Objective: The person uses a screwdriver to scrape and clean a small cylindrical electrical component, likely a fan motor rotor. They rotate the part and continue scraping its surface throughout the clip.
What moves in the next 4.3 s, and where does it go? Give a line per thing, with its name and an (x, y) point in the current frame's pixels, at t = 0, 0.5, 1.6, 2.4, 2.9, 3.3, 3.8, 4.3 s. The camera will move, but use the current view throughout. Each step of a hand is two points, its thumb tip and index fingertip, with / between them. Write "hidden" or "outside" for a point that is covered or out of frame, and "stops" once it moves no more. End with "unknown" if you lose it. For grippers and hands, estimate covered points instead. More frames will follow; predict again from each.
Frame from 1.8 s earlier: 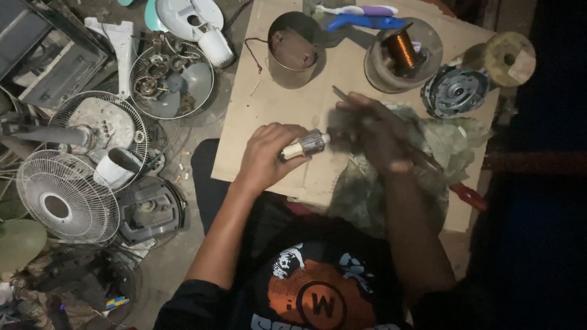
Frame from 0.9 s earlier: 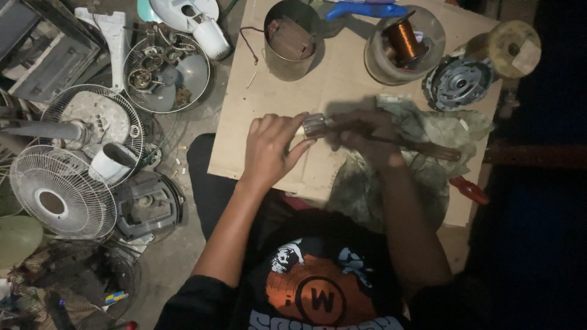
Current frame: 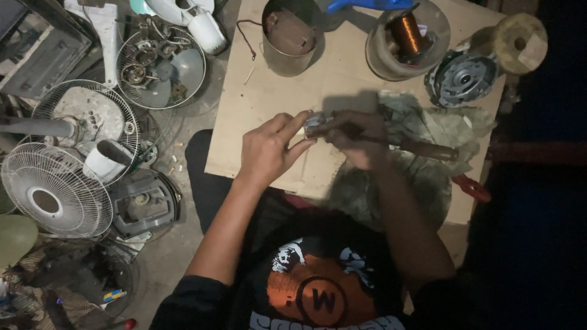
right hand: (323, 130)/(317, 130) (325, 133)/(318, 131) (329, 129)/(323, 131) (327, 132)/(321, 135) (322, 133)/(318, 133) (326, 132)/(319, 133) (338, 135)/(318, 133) (326, 134)/(319, 137)

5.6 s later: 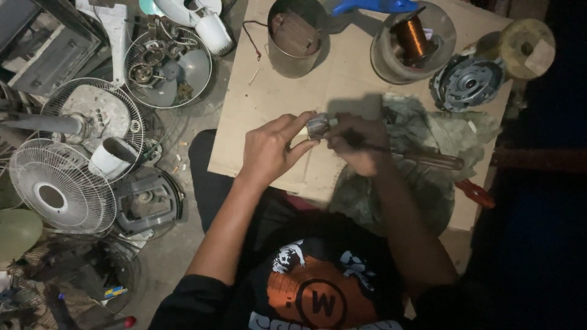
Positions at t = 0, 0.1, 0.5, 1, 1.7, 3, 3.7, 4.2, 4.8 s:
long screwdriver with translucent handle: (391, 151) (391, 150) (390, 151) (391, 152) (390, 152) (388, 155) (395, 154) (389, 159) (382, 164)
left hand: (316, 143)/(313, 114) (316, 142)/(313, 113) (315, 143)/(311, 114) (315, 143)/(314, 113) (315, 144)/(312, 114) (317, 143)/(312, 113) (315, 143)/(312, 113) (310, 141)/(298, 99) (300, 143)/(245, 106)
right hand: (332, 139)/(325, 141) (333, 140)/(322, 138) (330, 135)/(325, 136) (332, 137)/(326, 140) (335, 139)/(324, 138) (334, 137)/(326, 140) (341, 140)/(334, 139) (359, 120)/(348, 117) (346, 122)/(335, 119)

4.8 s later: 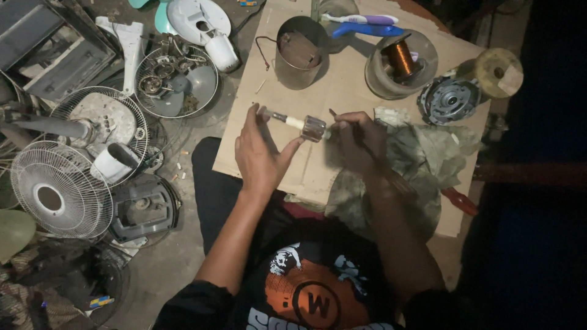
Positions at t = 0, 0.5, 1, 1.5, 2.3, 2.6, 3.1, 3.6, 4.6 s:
small motor rotor with cream shaft sleeves: (311, 128) (298, 125) (301, 129) (310, 141) (321, 133) (322, 136) (314, 122) (311, 119) (312, 118)
long screwdriver with translucent handle: (376, 160) (367, 168) (363, 178) (356, 171) (388, 169) (388, 170) (385, 155) (374, 163) (365, 173)
left hand: (302, 142)/(254, 105) (289, 138)/(266, 110) (309, 149)/(270, 115) (312, 166)/(293, 124) (302, 143)/(306, 131) (316, 156)/(317, 123) (310, 138)/(306, 110) (316, 134)/(307, 105) (314, 133)/(307, 105)
right hand: (344, 122)/(334, 119) (335, 129)/(322, 131) (328, 143)/(321, 143) (348, 122)/(337, 125) (348, 144)/(341, 136) (345, 142)/(344, 133) (334, 128)/(331, 121) (333, 130)/(324, 126) (330, 132)/(326, 132)

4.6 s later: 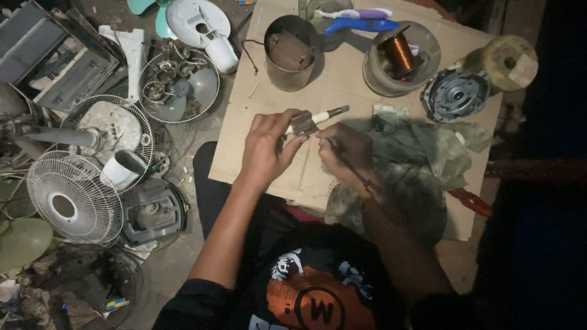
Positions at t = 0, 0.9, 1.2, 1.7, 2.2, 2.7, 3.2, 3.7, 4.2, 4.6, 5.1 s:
long screwdriver with translucent handle: (360, 179) (357, 180) (356, 181) (354, 181) (355, 181) (356, 181) (354, 182) (355, 181) (354, 182) (349, 181) (349, 182)

